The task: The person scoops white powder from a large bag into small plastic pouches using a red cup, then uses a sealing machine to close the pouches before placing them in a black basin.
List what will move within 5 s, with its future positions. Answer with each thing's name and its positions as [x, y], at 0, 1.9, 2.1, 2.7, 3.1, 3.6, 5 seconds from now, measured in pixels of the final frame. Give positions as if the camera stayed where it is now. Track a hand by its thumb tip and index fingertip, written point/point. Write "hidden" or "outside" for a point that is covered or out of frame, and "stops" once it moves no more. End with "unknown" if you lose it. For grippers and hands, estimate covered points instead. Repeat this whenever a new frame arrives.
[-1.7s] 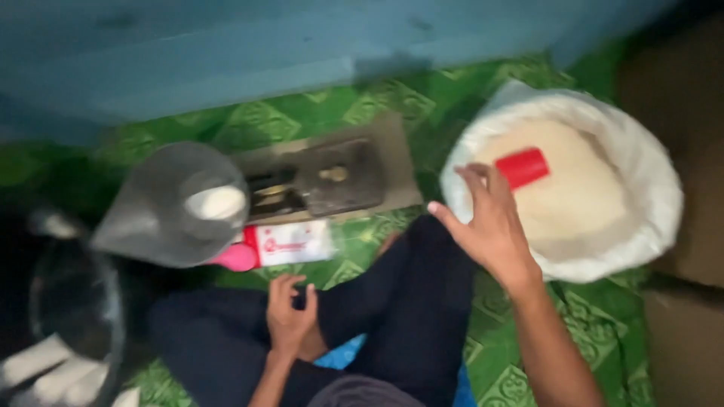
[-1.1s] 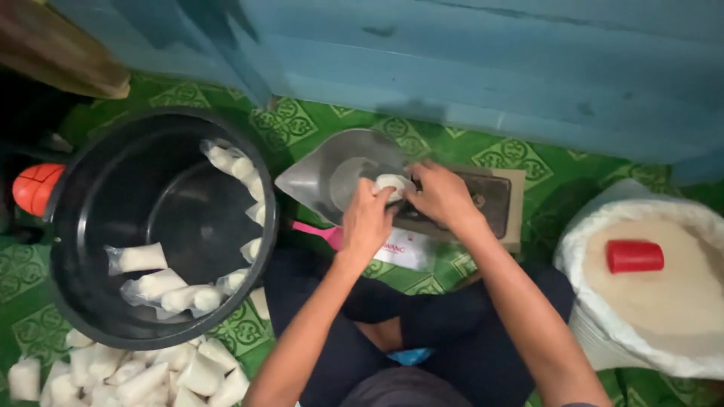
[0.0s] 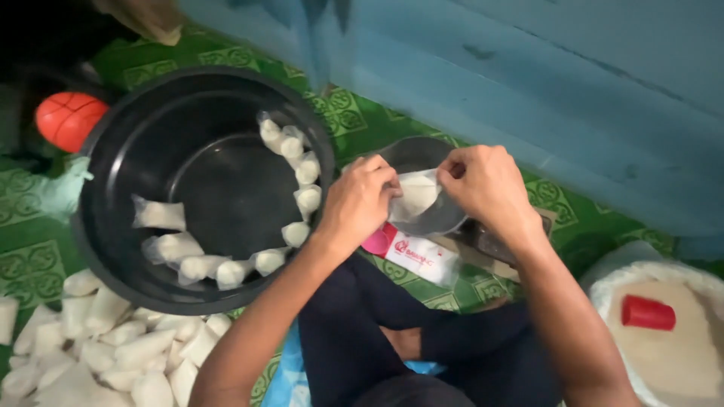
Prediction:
clear pouch of white powder: [415, 194] [250, 132] [244, 126] stops
small clear plastic pouch: hidden hidden hidden hidden [483, 281] [570, 328] [651, 333]
left hand: [394, 193]/[391, 196] [228, 108]/[230, 120] [214, 115]/[216, 124] [402, 322]/[402, 323] [481, 328]/[486, 292] [555, 314]/[550, 311] [648, 334]/[653, 331]
right hand: [440, 178]/[446, 178] [493, 305]/[489, 300] [473, 299]/[469, 296] [455, 280]/[454, 276] [495, 305]/[491, 302] [602, 341]/[613, 326] [662, 344]/[651, 340]

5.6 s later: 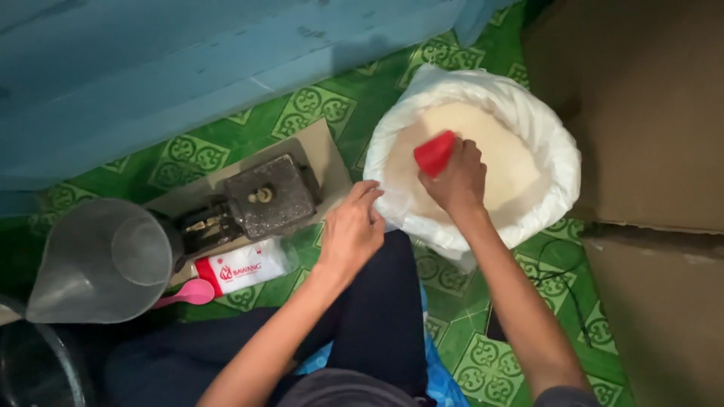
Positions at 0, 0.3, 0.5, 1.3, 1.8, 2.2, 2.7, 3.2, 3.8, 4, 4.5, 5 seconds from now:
red plastic cup: [437, 153] [447, 136] [434, 126] [477, 167] [512, 156] [508, 157] [507, 143] [492, 141] [505, 152] [508, 149] [478, 195] [516, 162]
small clear plastic pouch: [390, 205] [385, 203] [383, 198] [419, 176] [454, 166] [467, 163] [464, 156] [451, 158] [431, 168] [429, 166] [441, 161] [447, 158]
left hand: [373, 213]/[383, 194] [366, 209]/[376, 190] [367, 208]/[376, 188] [406, 184]/[414, 158] [444, 179]/[450, 149] [462, 180]/[462, 147] [474, 172]/[468, 140] [464, 174]/[461, 143] [430, 180]/[430, 149] [428, 180]/[428, 150] [440, 176]/[442, 144] [445, 173]/[446, 142]
right hand: [422, 173]/[455, 144] [429, 152]/[463, 130] [424, 148]/[452, 120] [475, 174]/[497, 166] [506, 162]/[542, 162] [482, 163]/[545, 154] [472, 153]/[551, 135] [464, 158]/[534, 134] [499, 171]/[507, 150] [500, 167]/[501, 158] [450, 211]/[493, 202] [509, 163]/[534, 171]

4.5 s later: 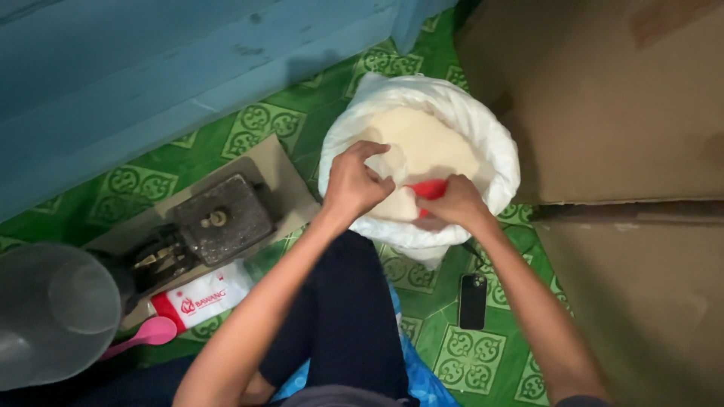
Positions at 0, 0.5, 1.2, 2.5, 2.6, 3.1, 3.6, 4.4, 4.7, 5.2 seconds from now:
red plastic cup: [429, 193] [456, 160] [440, 147] [437, 181] [431, 185] [429, 197] stops
small clear plastic pouch: [388, 165] [393, 161] [403, 159] [387, 161] [385, 160] [389, 166] [394, 168] [398, 163] [400, 161] [408, 164]
left hand: [388, 180]/[386, 149] [393, 176]/[391, 146] [403, 173]/[400, 144] [392, 175]/[390, 144] [391, 174]/[391, 143] [391, 178]/[394, 148] [384, 177]/[391, 153] [382, 157]/[386, 146] [380, 155]/[389, 144] [389, 164]/[395, 148]
right hand: [404, 212]/[443, 198] [450, 160]/[474, 165] [415, 153]/[476, 137] [425, 198]/[463, 168] [422, 201]/[455, 171] [397, 156]/[402, 146] [408, 150]/[407, 149] [411, 156]/[416, 155] [416, 159]/[421, 158] [428, 158]/[431, 155]

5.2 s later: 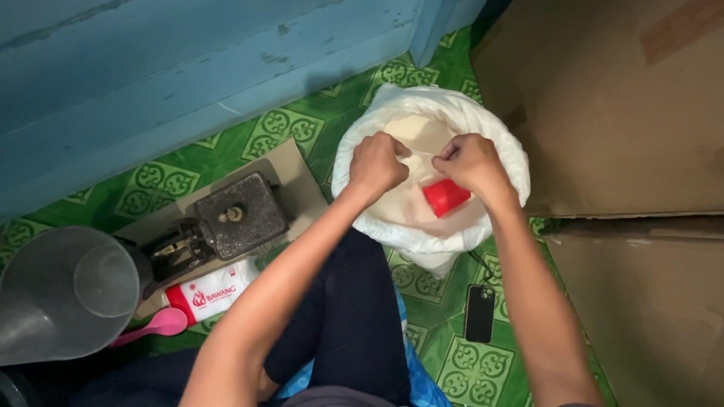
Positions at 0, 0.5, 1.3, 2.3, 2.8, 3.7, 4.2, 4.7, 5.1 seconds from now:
red plastic cup: [446, 197] [446, 197] [446, 197] [446, 197] [446, 197] [418, 188] [468, 157] [452, 148] [445, 143]
small clear plastic pouch: [420, 168] [418, 165] [409, 170] [405, 168] [418, 159] [404, 154] [413, 158] stops
left hand: [401, 168]/[408, 153] [402, 166]/[409, 150] [392, 171]/[399, 155] [384, 163]/[393, 151] [395, 161]/[404, 142] [393, 161]/[399, 138] [404, 166]/[405, 140] [413, 169]/[415, 143] [415, 168]/[417, 144]
right hand: [440, 163]/[443, 161] [445, 160]/[446, 157] [427, 161]/[419, 159] [423, 158]/[415, 155] [438, 152]/[439, 153] [400, 205]/[420, 196] [453, 160]/[492, 161] [426, 157]/[486, 141] [417, 155]/[482, 135]

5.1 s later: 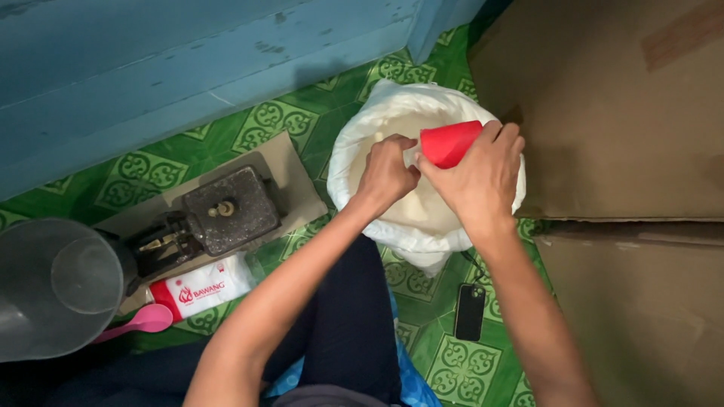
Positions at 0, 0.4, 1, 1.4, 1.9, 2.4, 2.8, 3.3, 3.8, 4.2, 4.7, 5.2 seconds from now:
red plastic cup: [450, 144] [444, 140] [429, 177] [428, 188] [464, 147] [455, 141] [453, 180] [435, 197] stops
small clear plastic pouch: [412, 158] [409, 160] [402, 157] [400, 157] [410, 158] [412, 160] [408, 160] [408, 161] [412, 158] [415, 158] [430, 160] [425, 158]
left hand: [413, 167]/[416, 143] [412, 169]/[415, 145] [397, 165]/[402, 138] [396, 166]/[401, 139] [404, 168]/[407, 140] [406, 171]/[410, 143] [399, 167]/[406, 141] [400, 166]/[408, 145] [392, 152]/[397, 140] [395, 147]/[402, 134] [418, 147]/[436, 134] [412, 144]/[444, 129]
right hand: [418, 155]/[484, 136] [416, 160]/[477, 131] [418, 199]/[450, 174] [404, 205]/[433, 196] [442, 164]/[488, 143] [429, 159]/[486, 135] [431, 191]/[466, 183] [423, 161]/[432, 159] [431, 152]/[436, 158] [436, 149]/[440, 157] [452, 142]/[433, 139] [438, 157]/[426, 163]

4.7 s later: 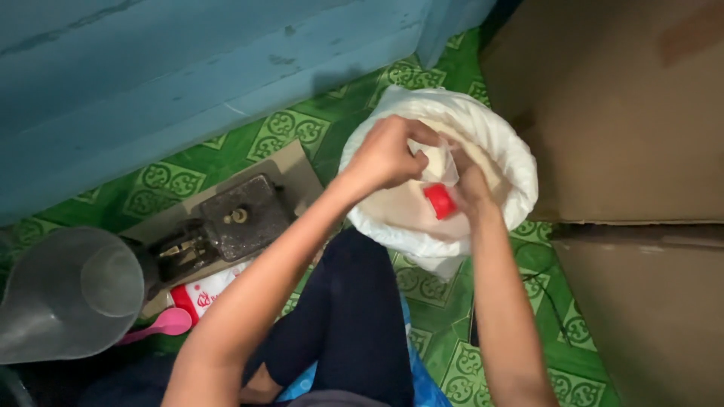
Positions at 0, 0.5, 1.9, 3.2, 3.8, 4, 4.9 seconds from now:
small clear plastic pouch: [436, 164] [431, 162] [436, 170] [455, 167] [443, 169] [447, 177] [330, 212]
left hand: [421, 152]/[439, 138] [413, 149]/[444, 133] [399, 139]/[404, 139] [435, 187]/[433, 185] [419, 154]/[431, 154] [426, 159]/[435, 157] [308, 212]/[291, 168]
right hand: [459, 145]/[441, 142] [446, 161]/[435, 166] [451, 151]/[448, 148] [472, 133]/[465, 131] [453, 147]/[450, 147] [455, 153]/[451, 151] [334, 187]/[333, 186]

